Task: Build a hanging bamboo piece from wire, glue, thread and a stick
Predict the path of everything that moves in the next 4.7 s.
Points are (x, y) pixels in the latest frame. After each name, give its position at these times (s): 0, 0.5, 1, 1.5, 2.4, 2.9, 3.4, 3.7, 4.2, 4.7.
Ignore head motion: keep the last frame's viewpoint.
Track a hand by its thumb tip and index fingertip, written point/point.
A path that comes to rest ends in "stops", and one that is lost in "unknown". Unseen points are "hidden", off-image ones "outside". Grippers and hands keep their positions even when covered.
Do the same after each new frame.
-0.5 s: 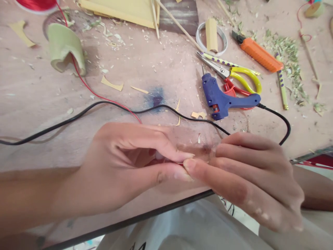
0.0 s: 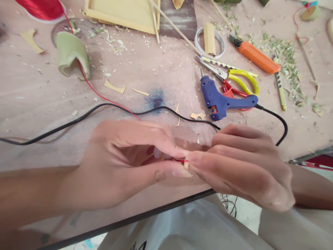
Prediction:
small bamboo stick: (186, 165) (176, 140) (166, 126) (171, 125) (173, 158) (174, 156) (175, 153) (176, 152) (169, 127) (170, 130)
red thread: (119, 104) (106, 93) (114, 83) (120, 81) (110, 91) (110, 93) (104, 96) (101, 95) (82, 82) (87, 84)
blue hot glue gun: (219, 101) (219, 101) (219, 101) (219, 101) (219, 101) (219, 101) (219, 101) (219, 101) (219, 100) (243, 76)
left hand: (189, 171)/(186, 172) (176, 142)/(179, 139) (168, 129)/(166, 128) (178, 133)/(181, 126) (185, 166)/(172, 162) (182, 179)/(176, 174) (181, 168)/(174, 168) (179, 162)/(179, 157) (176, 136)/(177, 126) (173, 137)/(175, 129)
right hand: (192, 165)/(192, 162) (177, 168)/(165, 140) (174, 140)/(178, 145) (238, 76)/(223, 81) (179, 160)/(169, 151) (179, 171)/(173, 167) (190, 162)/(180, 168) (203, 145)/(188, 135) (237, 106)/(227, 90) (246, 92)/(244, 90)

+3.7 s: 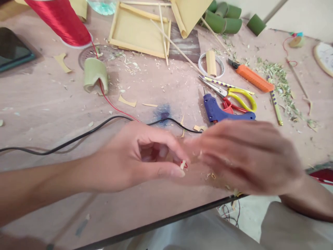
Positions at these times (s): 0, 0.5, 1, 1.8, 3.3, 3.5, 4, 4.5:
small bamboo stick: (183, 165) (177, 141) (178, 143) (177, 148) (172, 127) (173, 128) (176, 136) (176, 137)
red thread: (122, 112) (111, 104) (113, 105) (111, 110) (115, 103) stops
blue hot glue gun: (219, 113) (220, 114) (241, 97) (239, 71) (251, 145) (250, 145) (250, 147) (247, 148)
left hand: (185, 174)/(185, 169) (183, 150)/(184, 140) (180, 151)/(182, 143) (181, 154)/(179, 150) (178, 129)/(177, 130) (177, 131)/(176, 131) (176, 143)/(181, 136) (180, 146)/(179, 138)
right hand: (207, 158)/(194, 149) (237, 120)/(227, 106) (244, 111)/(243, 108) (248, 86)/(250, 84) (218, 139)/(228, 137) (218, 139)/(227, 137) (218, 141)/(230, 142) (216, 142)/(230, 144)

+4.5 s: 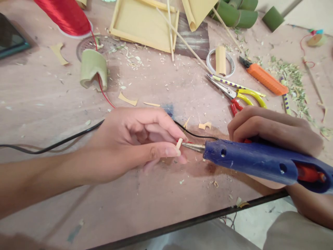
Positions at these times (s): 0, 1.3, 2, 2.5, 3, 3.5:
small bamboo stick: (179, 144) (180, 146) (180, 149) (180, 154) (179, 155) (178, 154)
red thread: (110, 102) (111, 103) (112, 105) (111, 105) (116, 109) (125, 114)
blue hot glue gun: (260, 162) (262, 164) (259, 164) (255, 167) (249, 167) (239, 168)
left hand: (183, 154)/(183, 145) (180, 153)/(186, 150) (180, 157)/(183, 153) (184, 160)/(186, 155) (179, 160)/(177, 157) (178, 157)/(174, 157)

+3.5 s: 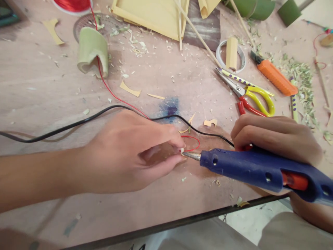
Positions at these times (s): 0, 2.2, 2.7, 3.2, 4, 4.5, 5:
small bamboo stick: (182, 151) hidden (185, 156) (184, 157) (191, 173) (196, 186) (197, 172)
red thread: (127, 104) hidden (132, 107) (156, 111) (158, 104) (163, 105) (153, 108)
blue hot glue gun: (252, 169) (251, 107) stops
pale green notched bamboo tube: (93, 50) (93, 50) (93, 50) (89, 53) (78, 58) stops
right hand: (232, 152)/(242, 158) (216, 165)/(201, 152) (204, 169)/(208, 176) (199, 170)/(196, 176) (180, 170)/(193, 165) (204, 172)/(191, 161) (198, 175)/(201, 163)

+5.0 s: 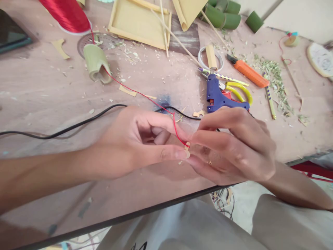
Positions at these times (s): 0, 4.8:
red thread: (148, 99) (132, 97)
left hand: (188, 152)/(183, 151) (174, 137)/(178, 140)
right hand: (188, 148)/(189, 137) (182, 156)/(188, 148)

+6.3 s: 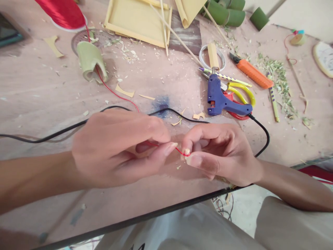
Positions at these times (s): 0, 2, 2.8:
small bamboo stick: (187, 153) (181, 172) (178, 156)
right hand: (184, 175)/(185, 157) (198, 127)/(194, 118) (192, 133)/(185, 139)

